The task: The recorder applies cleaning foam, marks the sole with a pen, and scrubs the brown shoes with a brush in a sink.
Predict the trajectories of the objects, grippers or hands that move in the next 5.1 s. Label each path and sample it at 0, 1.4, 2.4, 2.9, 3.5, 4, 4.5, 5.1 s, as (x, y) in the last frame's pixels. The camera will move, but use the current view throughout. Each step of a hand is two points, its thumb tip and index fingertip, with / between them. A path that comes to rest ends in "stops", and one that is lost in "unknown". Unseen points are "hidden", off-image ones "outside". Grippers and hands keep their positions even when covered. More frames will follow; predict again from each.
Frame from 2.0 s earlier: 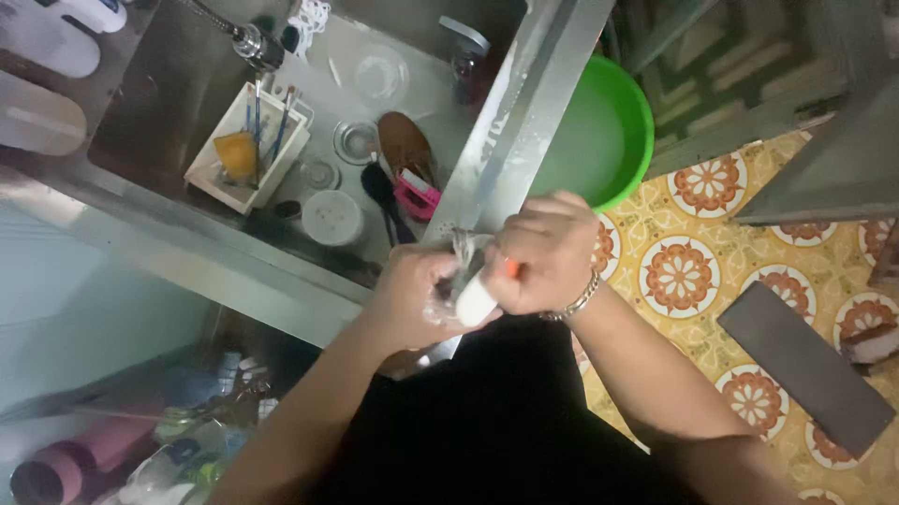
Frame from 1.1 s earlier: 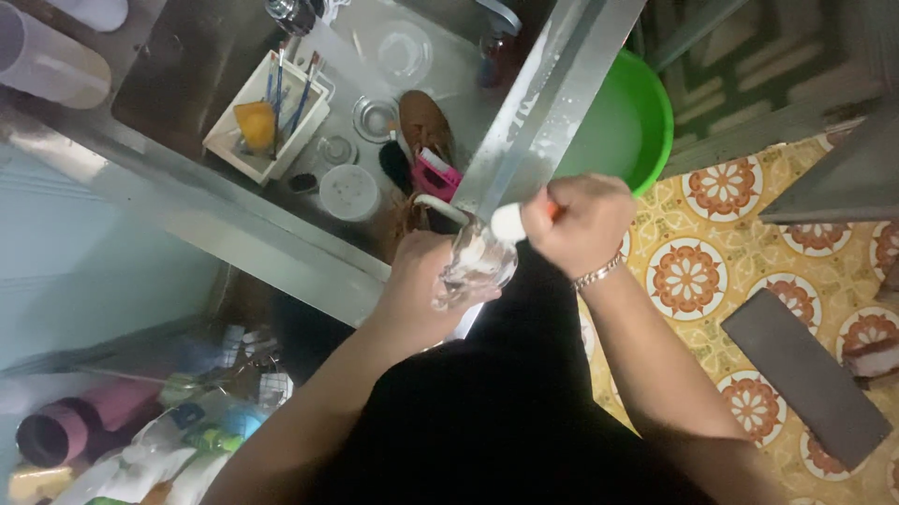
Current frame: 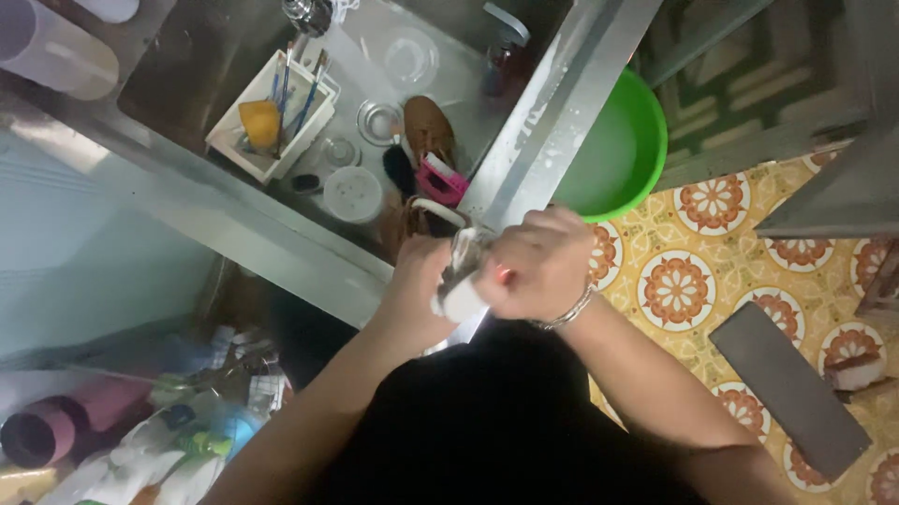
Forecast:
brown sneaker with cream stripe: (449, 250) (342, 235) (376, 82) (394, 49) (393, 90) (381, 102) (384, 52) (416, 20)
small white brush with orange handle: (469, 295) (339, 171) hidden hidden hidden hidden hidden hidden
left hand: (487, 287)/(476, 260) (363, 268)/(363, 251) (373, 123)/(381, 121) (372, 104)/(380, 98) (363, 103)/(385, 107) (350, 146)/(376, 134) (337, 101)/(356, 92) (366, 83)/(382, 79)
right hand: (487, 257)/(505, 267) (393, 174)/(404, 168) (367, 76)/(376, 62) (378, 63)/(423, 22) (387, 60)/(416, 71) (388, 34)/(383, 44) (401, 13)/(397, 9) outside

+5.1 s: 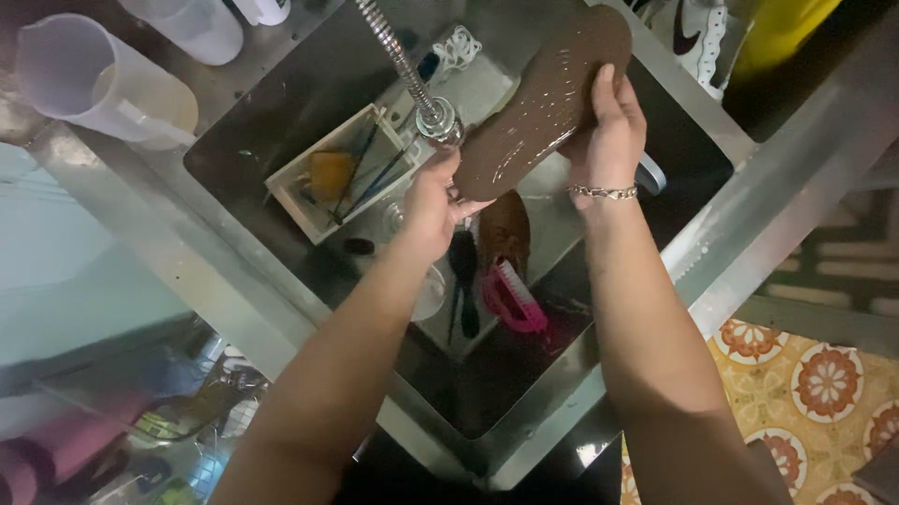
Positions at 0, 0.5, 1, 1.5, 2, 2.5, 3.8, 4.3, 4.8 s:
brown sneaker with cream stripe: (541, 105) (556, 99) (580, 108) (581, 105) (437, 225) (274, 224) (511, 491) (524, 495) (525, 488)
black and clear pen: hidden hidden hidden hidden hidden hidden (686, 340) (693, 449) (673, 486)
left hand: (452, 152)/(469, 143) (436, 137)/(445, 143) (411, 55)/(400, 33) (389, 101)/(382, 16) (473, 349)/(378, 228) (330, 302)/(252, 281) outside/(467, 491) outside/(479, 489) outside/(477, 483)
right hand: (609, 70)/(591, 57) (620, 73)/(609, 55) (642, 82)/(647, 63) (645, 67)/(637, 55) (487, 150)/(476, 143) (410, 212)/(404, 197) (744, 391)/(732, 355) (722, 459)/(733, 436) (629, 460)/(657, 465)

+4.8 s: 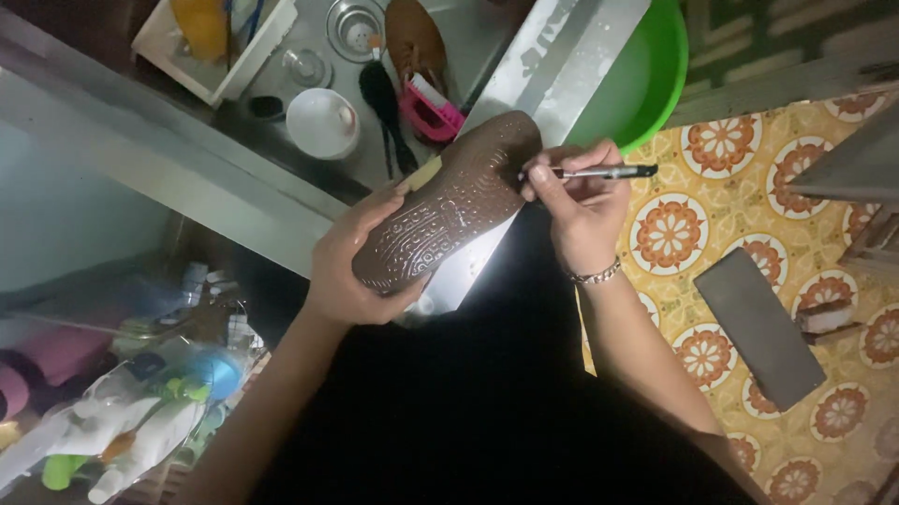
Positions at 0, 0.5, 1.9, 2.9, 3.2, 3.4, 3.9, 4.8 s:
black and clear pen: (590, 173) (583, 178) (514, 220) (505, 221) (498, 189) (511, 196) (490, 204) (499, 188)
right hand: (547, 166)/(573, 162) (531, 173)/(564, 172) (465, 219)/(495, 213) (457, 216)/(492, 210) (461, 193)/(489, 191) (474, 194)/(501, 190) (447, 209)/(477, 201) (452, 199)/(474, 194)

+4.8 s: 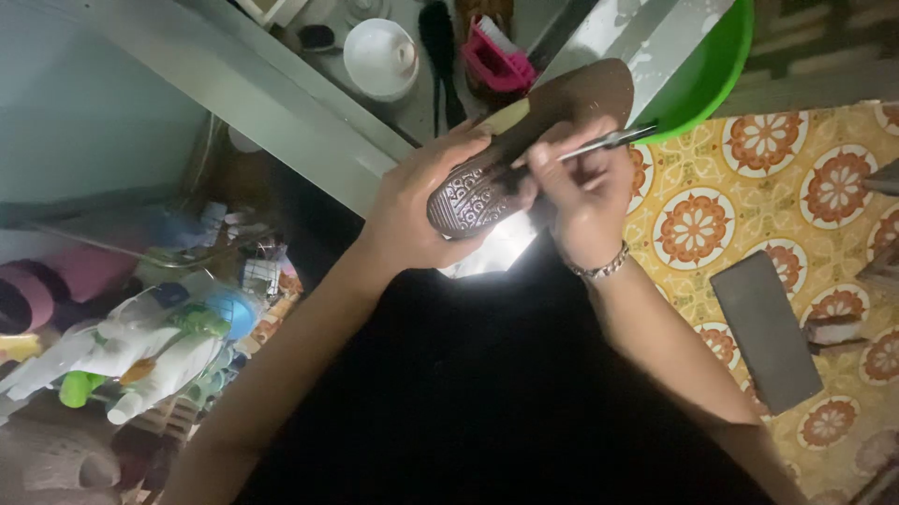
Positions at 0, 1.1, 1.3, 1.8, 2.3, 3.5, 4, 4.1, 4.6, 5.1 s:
black and clear pen: (583, 149) (599, 169) (591, 185) (600, 182) (587, 168) (578, 165) (578, 159) (571, 177) (549, 194) (579, 163)
right hand: (529, 155)/(554, 153) (548, 162)/(580, 160) (533, 178)/(567, 175) (555, 171)/(590, 169) (534, 165)/(571, 161) (527, 171)/(556, 167) (527, 171)/(552, 169) (523, 175)/(552, 174) (493, 198)/(520, 191) (553, 151)/(564, 157)

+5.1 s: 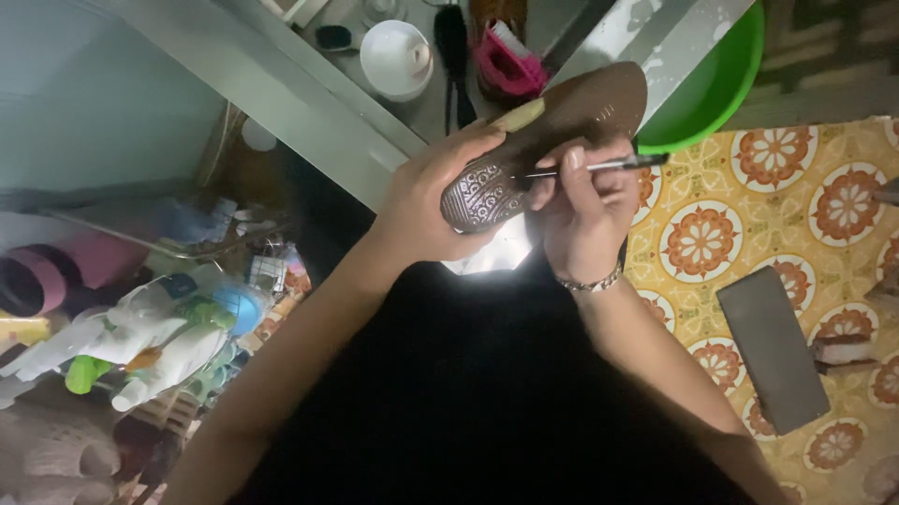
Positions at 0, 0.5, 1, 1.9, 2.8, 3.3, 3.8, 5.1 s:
brown sneaker with cream stripe: (539, 143) (544, 143) (544, 140) (543, 144) (549, 149) (548, 148) (550, 150) (555, 153)
black and clear pen: (593, 167) (596, 182) (573, 200) (585, 186) (670, 178) (607, 200) (556, 253) (654, 217)
left hand: (502, 214)/(496, 132) (507, 214)/(499, 131) (504, 222)/(496, 131) (507, 215)/(498, 133) (508, 216)/(497, 136) (508, 220)/(497, 135) (509, 233)/(502, 141) (510, 221)/(509, 141)
right hand: (567, 154)/(578, 161) (553, 168)/(585, 170) (525, 177)/(557, 184) (534, 175)/(566, 174) (664, 165)/(671, 169) (561, 187)/(595, 183) (511, 211)/(526, 212) (634, 199)/(658, 202)

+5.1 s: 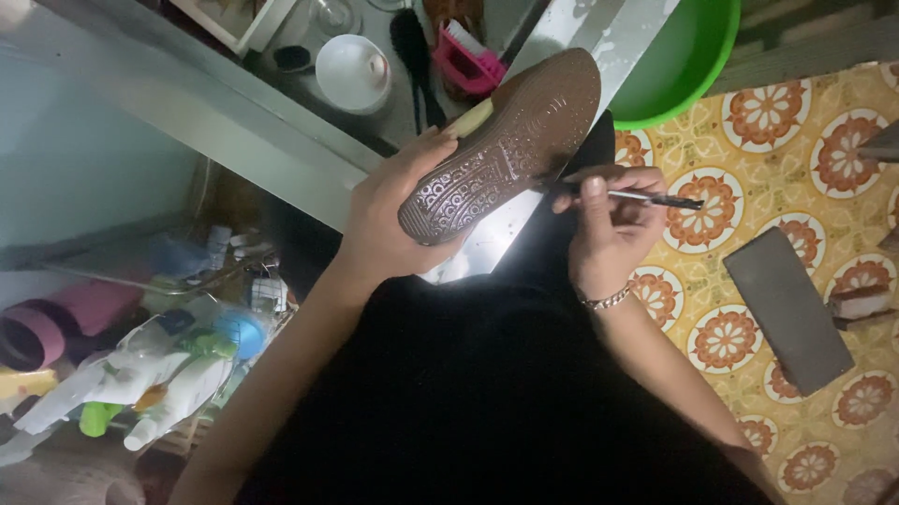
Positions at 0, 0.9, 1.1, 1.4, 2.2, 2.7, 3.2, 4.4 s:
brown sneaker with cream stripe: (500, 147) (502, 150) (505, 149) (438, 112) outside outside outside outside
black and clear pen: (625, 194) (591, 196) (643, 194) (659, 179) (498, 143) (415, 124) stops
left hand: (468, 222)/(450, 143) (462, 224)/(456, 148) (468, 225)/(455, 146) (438, 200)/(397, 122) (327, 41)/(391, 18) outside outside outside
right hand: (595, 181)/(619, 181) (557, 190)/(577, 191) (634, 175)/(650, 174) (637, 155)/(655, 151) outside outside outside outside

